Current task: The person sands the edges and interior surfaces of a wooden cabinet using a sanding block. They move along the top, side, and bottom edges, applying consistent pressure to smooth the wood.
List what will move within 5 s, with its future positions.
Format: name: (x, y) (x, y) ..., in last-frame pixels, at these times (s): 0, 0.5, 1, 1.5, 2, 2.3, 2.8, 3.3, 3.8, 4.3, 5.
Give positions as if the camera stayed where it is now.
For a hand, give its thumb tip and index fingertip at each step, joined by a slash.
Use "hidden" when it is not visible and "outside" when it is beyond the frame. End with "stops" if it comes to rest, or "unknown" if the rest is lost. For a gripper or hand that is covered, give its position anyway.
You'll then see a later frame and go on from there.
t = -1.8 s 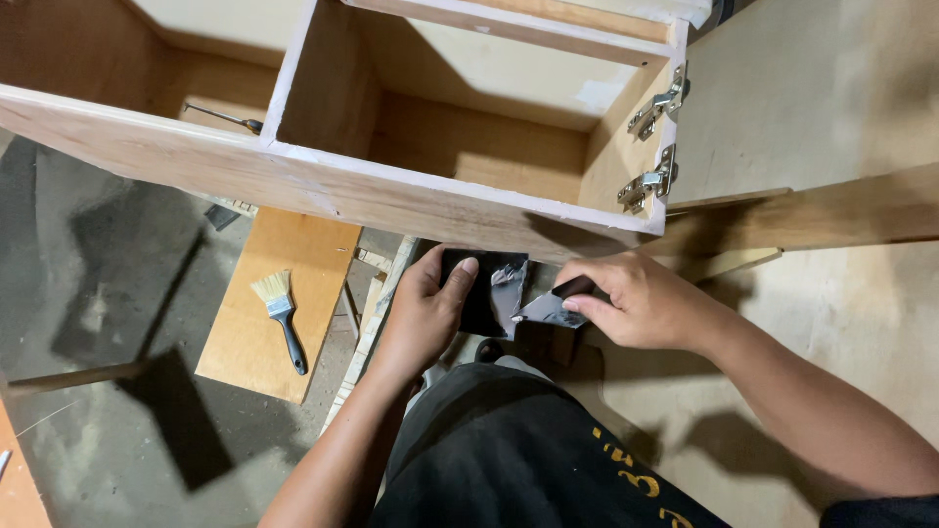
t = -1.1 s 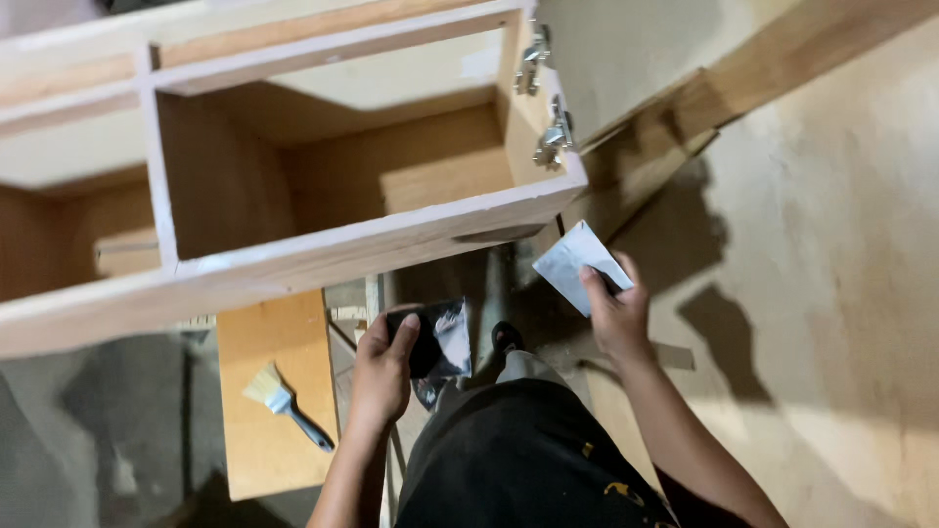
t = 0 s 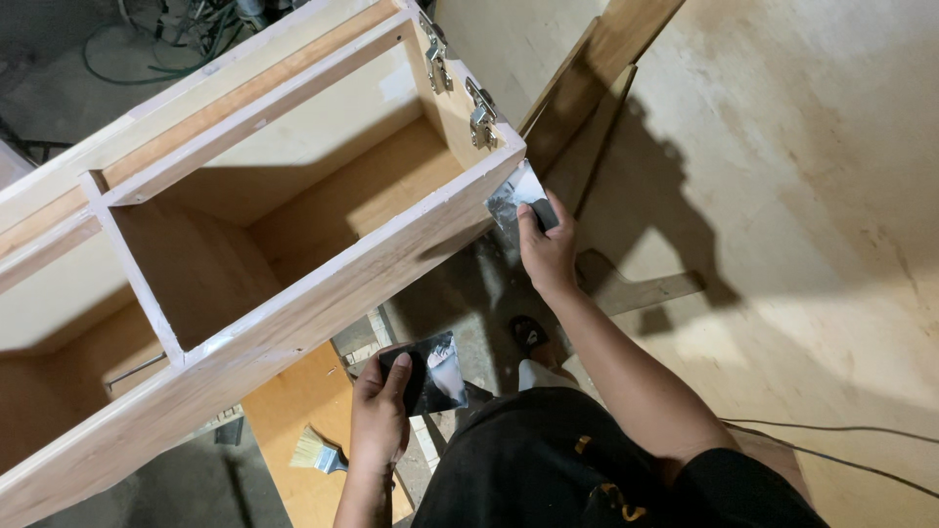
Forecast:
metal putty scraper with black grip: (425, 375) (423, 375) (409, 385) (421, 373) (430, 345) (432, 329) (446, 330) (432, 308) (433, 300) (457, 313) (457, 313)
metal putty scraper with black grip: (521, 202) (512, 197) (494, 196) (504, 255) (536, 235) (519, 305) (522, 282) (514, 355) (529, 308) (527, 261) (498, 287)
left hand: (403, 357)/(409, 361) (400, 357)/(405, 357) (386, 369)/(391, 365) (399, 356)/(402, 363) (410, 327)/(417, 322) (410, 311)/(416, 301) (428, 306)/(437, 294) (404, 289)/(417, 287) (403, 285)/(404, 273) (428, 283)/(445, 277) (431, 281)/(446, 284)
right hand: (526, 206)/(536, 190) (509, 207)/(524, 176) (480, 211)/(516, 169) (510, 269)/(499, 250) (548, 243)/(544, 234) (533, 301)/(519, 299) (529, 276)/(517, 279) (514, 348)/(503, 347) (529, 301)/(543, 283) (539, 248)/(535, 257) (502, 276)/(482, 267)

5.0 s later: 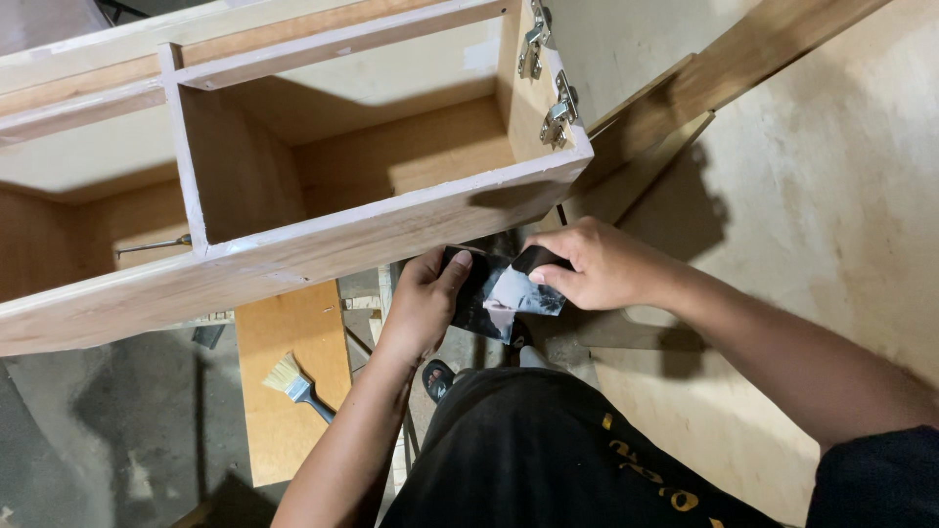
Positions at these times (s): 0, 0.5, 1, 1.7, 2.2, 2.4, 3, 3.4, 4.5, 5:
metal putty scraper with black grip: (478, 293) (455, 247) (497, 269) (510, 294) (488, 289) (499, 291) (497, 292) (492, 290) (442, 301) (442, 326)
metal putty scraper with black grip: (528, 282) (557, 268) (549, 278) (623, 255) (613, 263) (618, 267) (578, 287) (563, 284) (572, 250) (554, 239)
left hand: (464, 254)/(477, 262) (431, 220)/(438, 224) (484, 238)/(484, 235) (496, 259)/(499, 251) (477, 255)/(478, 249) (491, 259)/(495, 249) (491, 255)/(492, 247) (485, 256)/(488, 249) (438, 278)/(437, 274) (434, 303)/(433, 306)
right hand: (536, 272)/(518, 257) (587, 270)/(572, 258) (548, 324)/(535, 310) (630, 250)/(629, 209) (629, 260)/(621, 246) (634, 266)/(627, 254) (612, 284)/(582, 285) (609, 297)/(557, 295) (579, 255)/(596, 244) (555, 239)/(559, 247)

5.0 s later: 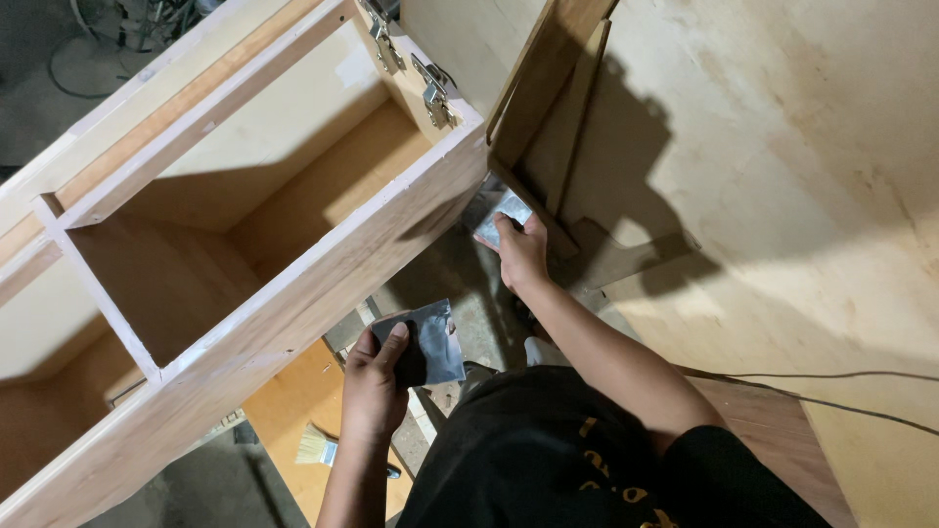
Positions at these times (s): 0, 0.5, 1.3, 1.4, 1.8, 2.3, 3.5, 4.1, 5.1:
metal putty scraper with black grip: (418, 346) (418, 351) (402, 352) (402, 351) (414, 347) (435, 352) (396, 372) (398, 371) (405, 362)
metal putty scraper with black grip: (497, 213) (485, 202) (467, 196) (461, 206) (516, 213) (512, 176) (494, 204) (490, 199) (499, 225)
left hand: (401, 328)/(402, 330) (400, 335)/(402, 333) (382, 338)/(383, 335) (383, 335)/(383, 332) (396, 331)/(392, 338) (415, 336)/(414, 339) (375, 358)/(371, 367) (376, 357)/(373, 362) (387, 347)/(385, 347)
right hand: (499, 213)/(506, 219) (485, 208)/(484, 208) (439, 205)/(454, 193) (441, 223)/(455, 237) (517, 208)/(526, 197) (515, 178)/(508, 167) (495, 214)/(500, 196) (489, 211)/(493, 190) (494, 224)/(499, 217)

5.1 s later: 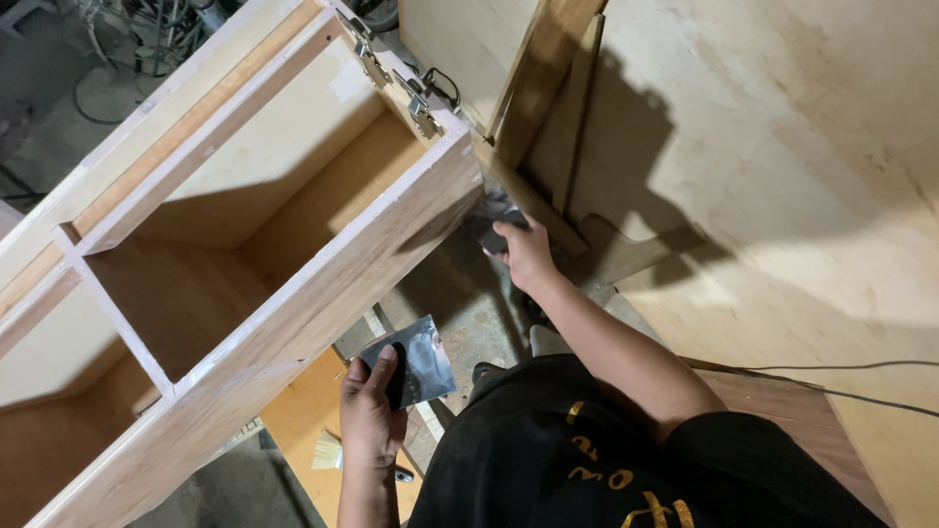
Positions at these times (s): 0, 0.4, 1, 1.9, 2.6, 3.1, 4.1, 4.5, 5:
metal putty scraper with black grip: (408, 365) (410, 371) (422, 344) (425, 329) (405, 343) (400, 345) (395, 351) (410, 339) (440, 307)
metal putty scraper with black grip: (499, 224) (481, 207) (523, 280) (477, 314) (498, 227) (481, 215) (476, 207) (504, 259) (478, 301)
left hand: (389, 351)/(388, 351) (391, 358)/(388, 363) (407, 327)/(406, 321) (408, 306)/(412, 294) (391, 323)/(392, 318) (384, 328)/(385, 322) (377, 339)/(378, 334) (395, 325)/(394, 321) (420, 296)/(419, 289)
right hand: (494, 224)/(498, 216) (479, 207)/(484, 203) (532, 291)/(521, 281) (514, 306)/(474, 319) (499, 228)/(507, 216) (472, 215)/(474, 212) (475, 216)/(473, 206) (510, 272)/(508, 264) (491, 318)/(457, 307)

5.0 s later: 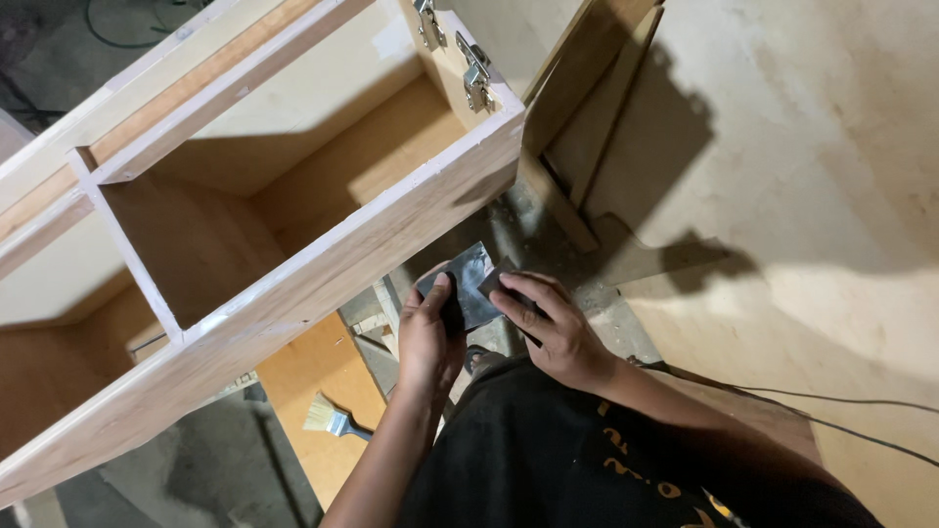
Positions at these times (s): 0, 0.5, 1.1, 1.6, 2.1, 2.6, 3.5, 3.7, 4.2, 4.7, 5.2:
metal putty scraper with black grip: (461, 289) (444, 290) (462, 295) (442, 284) (438, 333) (443, 343) (446, 344) (450, 346) (446, 351) (450, 350) (455, 352)
metal putty scraper with black grip: (508, 290) (550, 273) (524, 281) (537, 262) (518, 219) (512, 211) (505, 221) (516, 231) (514, 204) (526, 207) (541, 203)
left hand: (443, 275)/(442, 268) (430, 269)/(431, 263) (453, 266)/(457, 257) (430, 265)/(429, 262) (430, 309)/(429, 302) (430, 326)/(432, 324) (433, 328)/(436, 326) (437, 329)/(438, 323) (431, 333)/(432, 327) (436, 333)/(439, 328) (440, 333)/(441, 328)
right hand: (517, 309)/(488, 294) (561, 280)/(545, 270) (564, 273)/(535, 285) (541, 267)/(534, 260) (522, 223)/(524, 215) (516, 210)/(530, 213) (499, 235)/(500, 245) (513, 238)/(520, 223) (509, 206)/(521, 196) (522, 214)/(529, 203) (544, 211)/(546, 197)

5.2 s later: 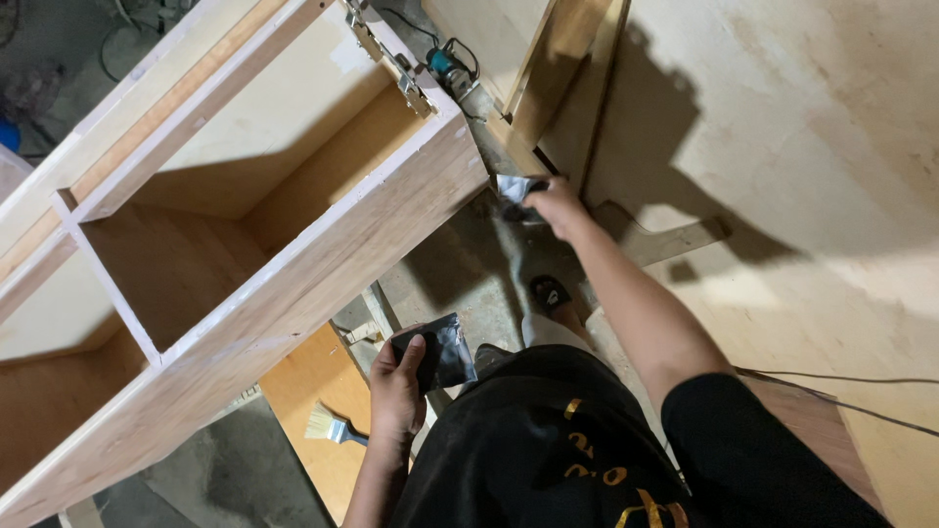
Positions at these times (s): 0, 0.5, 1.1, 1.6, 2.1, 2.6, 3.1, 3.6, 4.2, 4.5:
metal putty scraper with black grip: (434, 355) (433, 357) (444, 333) (467, 306) (472, 321) (469, 330) (467, 340) (439, 344) (434, 389) (439, 389)
metal putty scraper with black grip: (521, 198) (517, 188) (475, 295) (513, 260) (536, 276) (518, 269) (492, 290) (491, 294) (489, 266) (473, 249)
left hand: (418, 338)/(419, 332) (417, 342)/(419, 340) (428, 319)/(430, 315) (445, 298)/(440, 293) (446, 316)/(438, 305) (446, 316)/(443, 308) (446, 323)/(446, 315) (416, 336)/(413, 329) (416, 372)/(417, 368) (426, 372)/(426, 366)
right hand: (524, 206)/(527, 191) (524, 199)/(513, 169) (510, 310)/(476, 293) (551, 266)/(520, 270) (545, 274)/(518, 257) (532, 259)/(512, 258) (502, 276)/(495, 278) (488, 291)/(477, 287) (483, 274)/(486, 254) (474, 248)/(480, 237)

